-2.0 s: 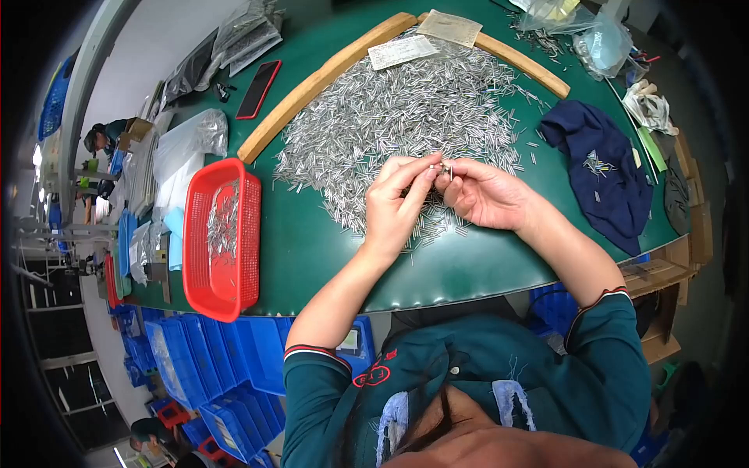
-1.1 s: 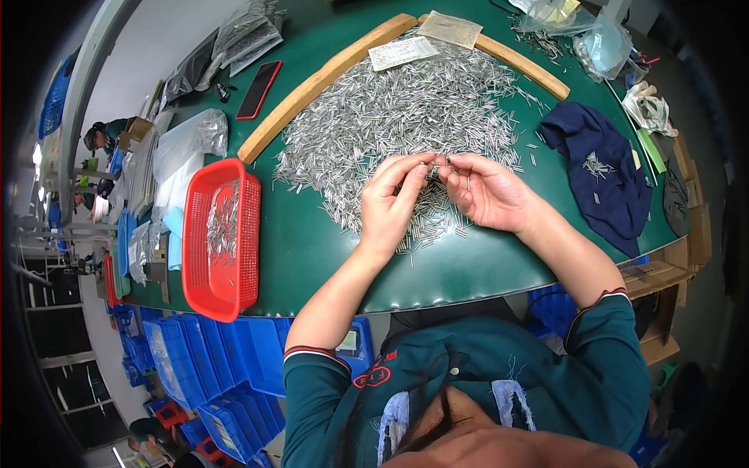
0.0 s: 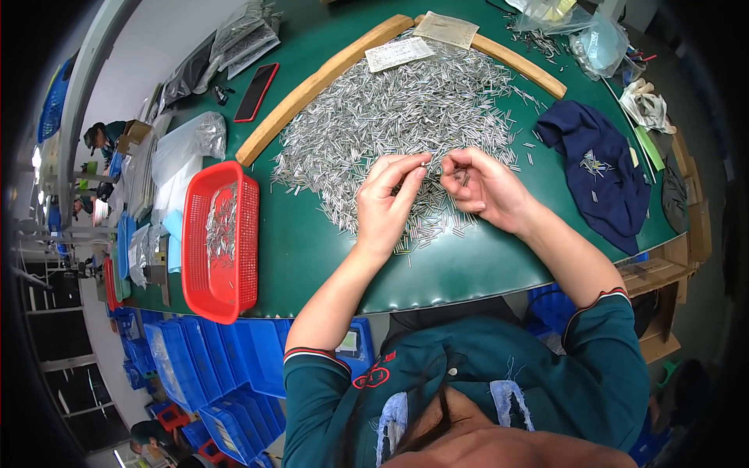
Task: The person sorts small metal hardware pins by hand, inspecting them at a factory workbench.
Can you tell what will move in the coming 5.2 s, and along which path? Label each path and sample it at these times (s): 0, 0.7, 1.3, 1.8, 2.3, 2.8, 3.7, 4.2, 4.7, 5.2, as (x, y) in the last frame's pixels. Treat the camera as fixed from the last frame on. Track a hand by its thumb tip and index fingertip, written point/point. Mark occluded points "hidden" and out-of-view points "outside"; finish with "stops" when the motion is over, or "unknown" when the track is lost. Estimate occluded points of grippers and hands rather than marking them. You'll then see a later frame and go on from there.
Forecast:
bunch of small silver metal pins: (460, 175) (459, 175) (429, 164) (430, 170) (426, 171) (427, 170) (438, 171) (438, 176) (443, 179) (434, 169)
left hand: (422, 171)/(426, 155) (429, 204)/(410, 148) (416, 177)/(413, 165) (429, 176)/(432, 159) (427, 178)/(432, 156) (429, 178)/(432, 154) (439, 185)/(436, 161) (438, 186)/(434, 166) (428, 176)/(437, 165) (419, 168)/(429, 158)
right hand: (455, 154)/(455, 175) (451, 148)/(449, 163) (446, 157)/(439, 162) (438, 171)/(435, 171) (441, 178)/(440, 169) (439, 183)/(440, 171) (445, 158)/(437, 177) (446, 165)/(429, 178) (449, 148)/(438, 176) (441, 161)/(437, 173)

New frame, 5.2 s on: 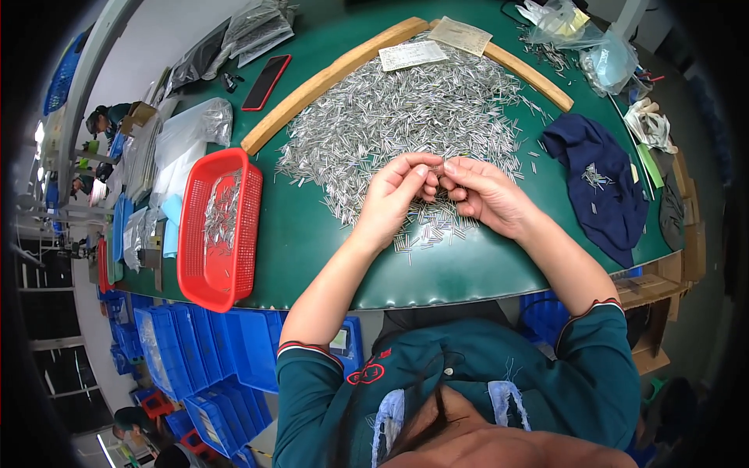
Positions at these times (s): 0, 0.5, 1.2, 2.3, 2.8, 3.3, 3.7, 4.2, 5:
bunch of small silver metal pins: (440, 171) (464, 173) (429, 164) (431, 165) (442, 165) (448, 172) (454, 178) (459, 175) (453, 179)
left hand: (425, 168)/(436, 160) (437, 207)/(417, 158) (427, 171)/(431, 158) (431, 173)/(431, 159) (441, 179)/(441, 159) (439, 178)/(444, 160) (436, 177)/(443, 161) (439, 183)/(446, 165) (449, 195)/(446, 148)
right hand: (448, 163)/(442, 175) (462, 154)/(457, 163) (445, 167)/(438, 173) (449, 171)/(438, 167) (445, 164)/(446, 163) (456, 155)/(450, 172) (457, 146)/(441, 168) (464, 142)/(460, 172) (450, 162)/(449, 178)

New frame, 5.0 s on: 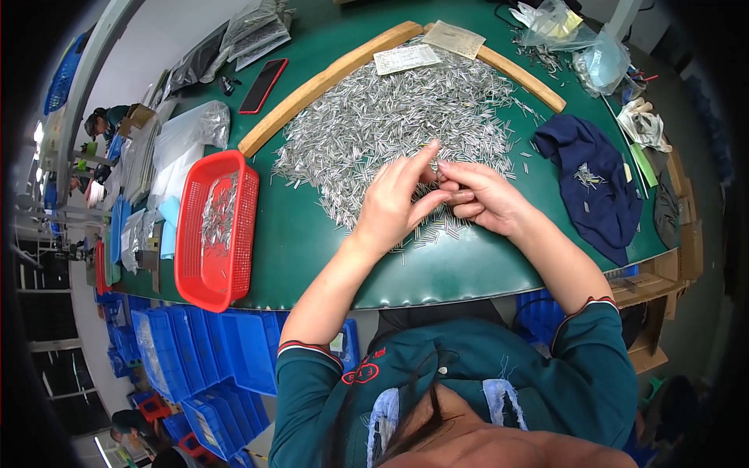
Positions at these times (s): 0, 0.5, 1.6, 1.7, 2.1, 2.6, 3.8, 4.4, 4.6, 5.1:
bunch of small silver metal pins: (446, 180) (459, 186) (426, 169) (427, 170) (430, 172) (428, 170) (440, 176) (446, 178) (451, 183) (443, 180)
left hand: (442, 195)/(439, 150) (403, 195)/(400, 171) (423, 175)/(429, 157) (425, 176)/(433, 158) (427, 179)/(432, 160) (426, 176)/(432, 156) (437, 190)/(437, 166) (420, 189)/(434, 168) (426, 190)/(442, 167) (436, 182)/(423, 135)
right hand: (442, 163)/(442, 179) (453, 149)/(449, 162) (441, 170)/(432, 172) (441, 171)/(432, 171) (438, 180)/(436, 177) (441, 174)/(433, 171) (444, 161)/(447, 177) (445, 159)/(439, 180) (447, 151)/(437, 179) (442, 164)/(440, 185)

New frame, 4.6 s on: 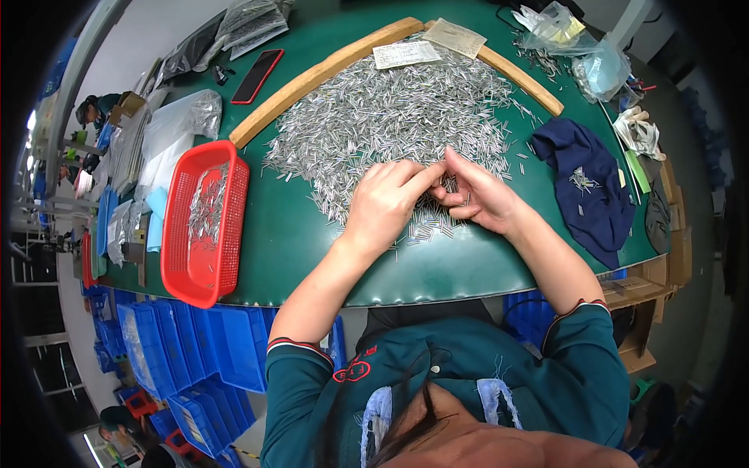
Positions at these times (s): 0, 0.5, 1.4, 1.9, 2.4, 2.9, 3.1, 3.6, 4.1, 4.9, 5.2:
bunch of small silver metal pins: (448, 181) (441, 177) (434, 166) (431, 160) (428, 163) (425, 162) (425, 160) (435, 169) (440, 166) (477, 171) (476, 172)
left hand: (422, 187)/(440, 164) (434, 179)/(424, 131) (420, 168)/(416, 156) (426, 166)/(428, 154) (430, 171)/(432, 153) (424, 167)/(429, 154) (425, 166)/(427, 150) (438, 182)/(437, 156) (434, 180)/(440, 153) (404, 151)/(421, 149) (408, 155)/(411, 135)
right hand: (446, 149)/(434, 177) (441, 161)/(437, 183) (477, 128)/(462, 152) (445, 156)/(435, 161) (440, 163)/(431, 162) (443, 159)/(431, 159) (443, 163)/(431, 157) (441, 160)/(438, 172) (448, 153)/(442, 170) (467, 133)/(476, 161) (464, 136)/(466, 162)

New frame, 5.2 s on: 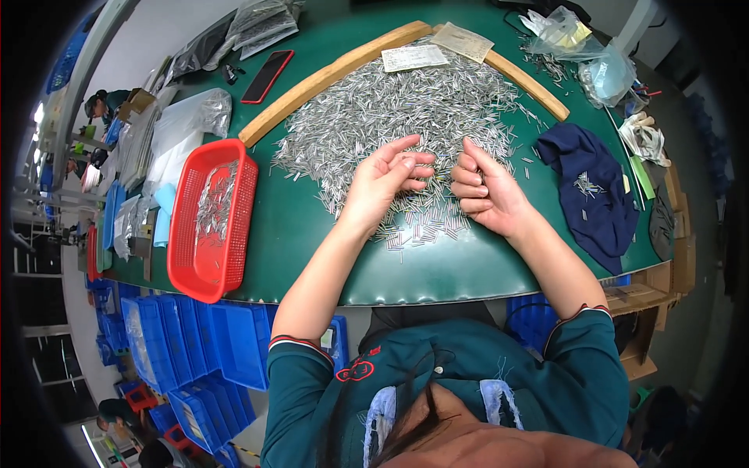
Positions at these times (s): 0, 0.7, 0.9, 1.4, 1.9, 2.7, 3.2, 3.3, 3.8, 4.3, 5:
bunch of small silver metal pins: (480, 175) (441, 176) (442, 176) (470, 180) (434, 168) (438, 172) (447, 167) (465, 175) (436, 171) (438, 169) (480, 176)
left hand: (414, 157)/(417, 138) (436, 185)/(438, 133) (438, 186)/(425, 127) (407, 183)/(406, 169) (425, 173)/(428, 162) (433, 177)/(435, 160) (431, 172)/(439, 156) (427, 168)/(438, 155) (424, 165)/(433, 146) (435, 174)/(448, 158) (436, 199)/(415, 145)
right hand: (469, 140)/(470, 165) (442, 168)/(435, 184) (445, 161)/(438, 174) (457, 151)/(451, 162) (443, 168)/(436, 173) (441, 173)/(439, 174) (459, 158)/(455, 172) (465, 156)/(461, 168) (440, 174)/(432, 184) (444, 171)/(444, 181) (477, 136)/(472, 159)

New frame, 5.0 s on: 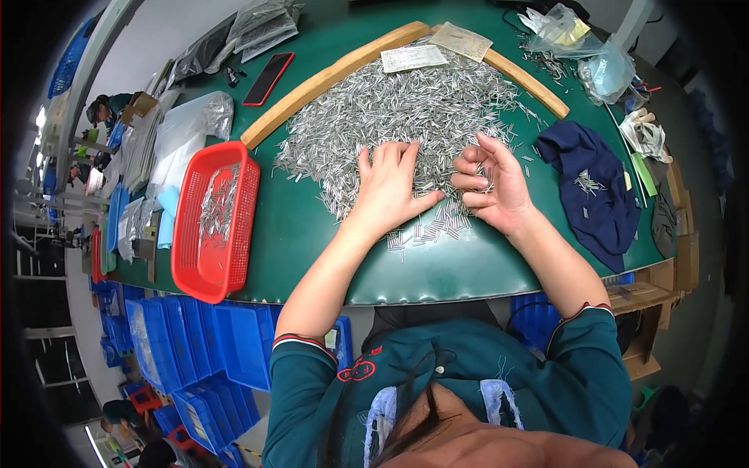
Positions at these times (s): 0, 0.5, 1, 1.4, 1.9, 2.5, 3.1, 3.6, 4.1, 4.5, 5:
bunch of small silver metal pins: (481, 174) (430, 156) (436, 164) (435, 165) (436, 166) (439, 166) (439, 170) (445, 168) (446, 170) (447, 173) (448, 176)
left hand: (438, 198)/(416, 145) (421, 163)/(421, 153) (435, 173)/(440, 160) (432, 172)/(436, 154) (432, 174)/(438, 155) (434, 174)/(440, 157) (435, 176)/(441, 156) (434, 185)/(444, 164) (429, 179)/(438, 164) stops
right hand: (478, 135)/(473, 158) (454, 155)/(439, 163) (448, 166)/(440, 164) (447, 174)/(442, 167) (448, 175)/(447, 164) (449, 174)/(447, 164) (441, 178)/(442, 174) (451, 157)/(445, 175) (450, 160)/(444, 176) (450, 160)/(441, 179) (449, 156)/(437, 183)

